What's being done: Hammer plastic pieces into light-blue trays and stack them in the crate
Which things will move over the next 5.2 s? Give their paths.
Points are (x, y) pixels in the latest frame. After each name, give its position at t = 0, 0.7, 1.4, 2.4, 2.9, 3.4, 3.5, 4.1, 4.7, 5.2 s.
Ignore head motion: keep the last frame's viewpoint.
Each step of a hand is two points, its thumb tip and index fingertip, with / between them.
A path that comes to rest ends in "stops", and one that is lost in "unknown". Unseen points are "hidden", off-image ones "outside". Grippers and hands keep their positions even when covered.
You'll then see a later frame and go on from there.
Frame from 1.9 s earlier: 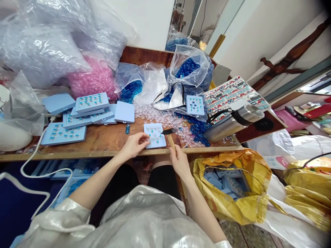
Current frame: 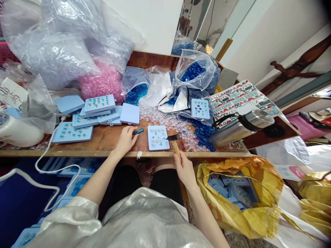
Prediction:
wooden-handled hammer: (176, 149) (174, 143) (179, 141) (181, 145) (175, 153) (176, 151) (177, 152) (191, 147) (199, 152) (198, 152)
long translucent blue plastic piece: (139, 132) (157, 133) stops
long translucent blue plastic piece: hidden hidden (136, 98) (163, 142) (162, 144) (160, 143) (160, 143) hidden hidden (159, 144)
left hand: (136, 134)/(137, 131) (153, 135)/(156, 132) (136, 103)/(138, 100) (160, 145)/(159, 144) (160, 145)/(159, 143) (158, 145)/(157, 142) (158, 145)/(157, 142) (169, 137)/(170, 133) (202, 131)/(202, 132) (177, 128)/(179, 126)
right hand: (176, 155)/(173, 153) (174, 149)/(172, 146) (178, 141)/(174, 140) (180, 147)/(176, 144) (175, 159)/(174, 153) (176, 158)/(174, 153) (176, 158)/(175, 153) (189, 151)/(185, 149) (197, 153)/(193, 149) (197, 152)/(193, 149)

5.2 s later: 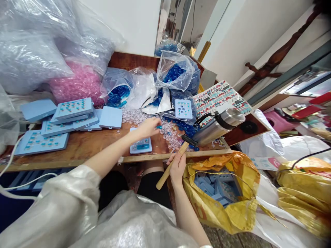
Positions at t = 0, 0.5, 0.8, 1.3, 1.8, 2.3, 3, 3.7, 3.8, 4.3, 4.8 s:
wooden-handled hammer: (179, 153) (168, 149) (145, 143) (146, 145) (172, 151) (174, 156) (174, 153) (167, 148) (157, 148) (165, 148) (157, 145)
small translucent blue plastic piece: (159, 127) (135, 138) (133, 139) (134, 138) hidden hidden hidden hidden hidden hidden hidden
left hand: (158, 130)/(160, 127) (134, 139)/(137, 138) (133, 140)/(136, 136) (132, 139)/(137, 136) (160, 115)/(163, 115) (187, 139)/(190, 140) (147, 138)/(150, 140) (145, 140)/(150, 136) (145, 142)/(151, 134) (136, 135)/(135, 126) (136, 139)/(131, 132)
right hand: (178, 153)/(176, 150) (166, 151)/(164, 147) (146, 149)/(147, 148) (146, 151)/(148, 151) (170, 152)/(166, 148) (171, 156)/(167, 155) (171, 154)/(167, 153) (163, 151)/(162, 149) (158, 153)/(159, 151) (161, 145)/(158, 148) (155, 142)/(152, 145)

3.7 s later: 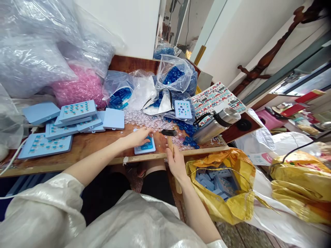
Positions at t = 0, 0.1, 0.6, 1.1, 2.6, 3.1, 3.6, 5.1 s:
wooden-handled hammer: (171, 147) (160, 147) (169, 146) (161, 144) (157, 148) (157, 147) (156, 146) (163, 144)
light-blue plastic tray: (144, 141) (144, 141) (144, 141) (145, 141) hidden hidden (6, 234) hidden
left hand: (149, 140)/(153, 136) (149, 141)/(154, 133) (141, 135)/(138, 126) (140, 139)/(135, 132) unknown
right hand: (167, 149)/(165, 147) (162, 151)/(162, 150) (164, 144)/(162, 147) (158, 141)/(155, 144) (152, 144)/(153, 144) (152, 143)/(153, 143) (152, 143)/(152, 142) (161, 142)/(158, 141)

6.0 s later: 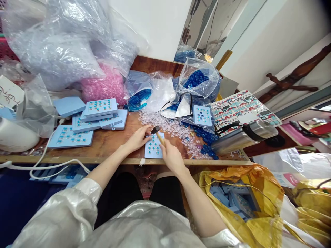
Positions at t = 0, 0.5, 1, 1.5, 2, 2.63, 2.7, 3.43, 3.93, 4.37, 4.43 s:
wooden-handled hammer: (161, 141) (159, 141) (168, 142) (174, 145) (175, 147) (168, 140) (170, 140) (174, 147) (170, 142) (173, 145) (176, 145)
left hand: (151, 139)/(153, 128) (151, 139)/(151, 127) (145, 128)/(146, 121) (142, 128)/(143, 127) (156, 137)/(157, 137) (154, 137)/(157, 129) (151, 133)/(154, 127) (147, 130)/(147, 124) (157, 138)/(159, 131) (151, 130)/(153, 127) (147, 127)/(149, 126)
right hand: (163, 144)/(162, 142) (161, 145)/(161, 144) (167, 146)/(165, 143) (172, 147)/(169, 147) (173, 148)/(170, 146) (166, 145)/(165, 142) (169, 145)/(167, 142) (172, 148)/(169, 147) (170, 147)/(168, 144) (171, 147)/(169, 146) (174, 146)/(171, 146)

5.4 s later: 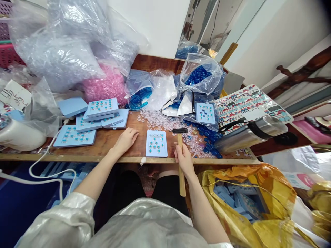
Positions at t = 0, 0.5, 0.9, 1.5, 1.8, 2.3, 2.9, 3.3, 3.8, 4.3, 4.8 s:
wooden-handled hammer: (180, 146) (180, 146) (180, 147) (179, 144) (175, 142) (178, 144) (179, 146) stops
left hand: (138, 134)/(139, 134) (135, 135)/(136, 134) (139, 135)/(140, 131) (162, 138)/(165, 129) (162, 138)/(165, 128) (154, 127)/(155, 122) (145, 133)/(148, 132) (140, 135)/(142, 134) (135, 137)/(134, 138) (133, 138)/(132, 138) (161, 140)/(162, 137)

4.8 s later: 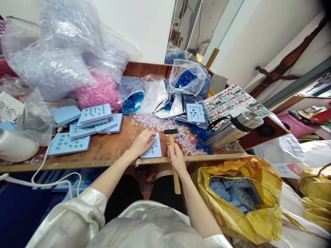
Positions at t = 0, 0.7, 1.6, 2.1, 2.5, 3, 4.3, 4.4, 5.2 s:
wooden-handled hammer: (172, 145) (167, 146) (170, 148) (169, 143) (170, 146) (171, 146) (168, 148) (168, 148) (161, 153)
left hand: (154, 140)/(155, 138) (156, 142)/(158, 135) (157, 141)/(158, 133) (158, 141)/(158, 134) (133, 126)/(136, 126) (133, 132)/(133, 132) (141, 130)/(142, 128) (145, 137)/(146, 132) (149, 148)/(149, 146)
right hand: (169, 146)/(166, 145) (166, 151)/(164, 150) (167, 151)/(166, 147) (168, 148)/(166, 147) (168, 150)/(166, 149) (169, 150)/(167, 149) (167, 153)/(165, 152) (167, 152)/(165, 151) (162, 158)/(162, 158)

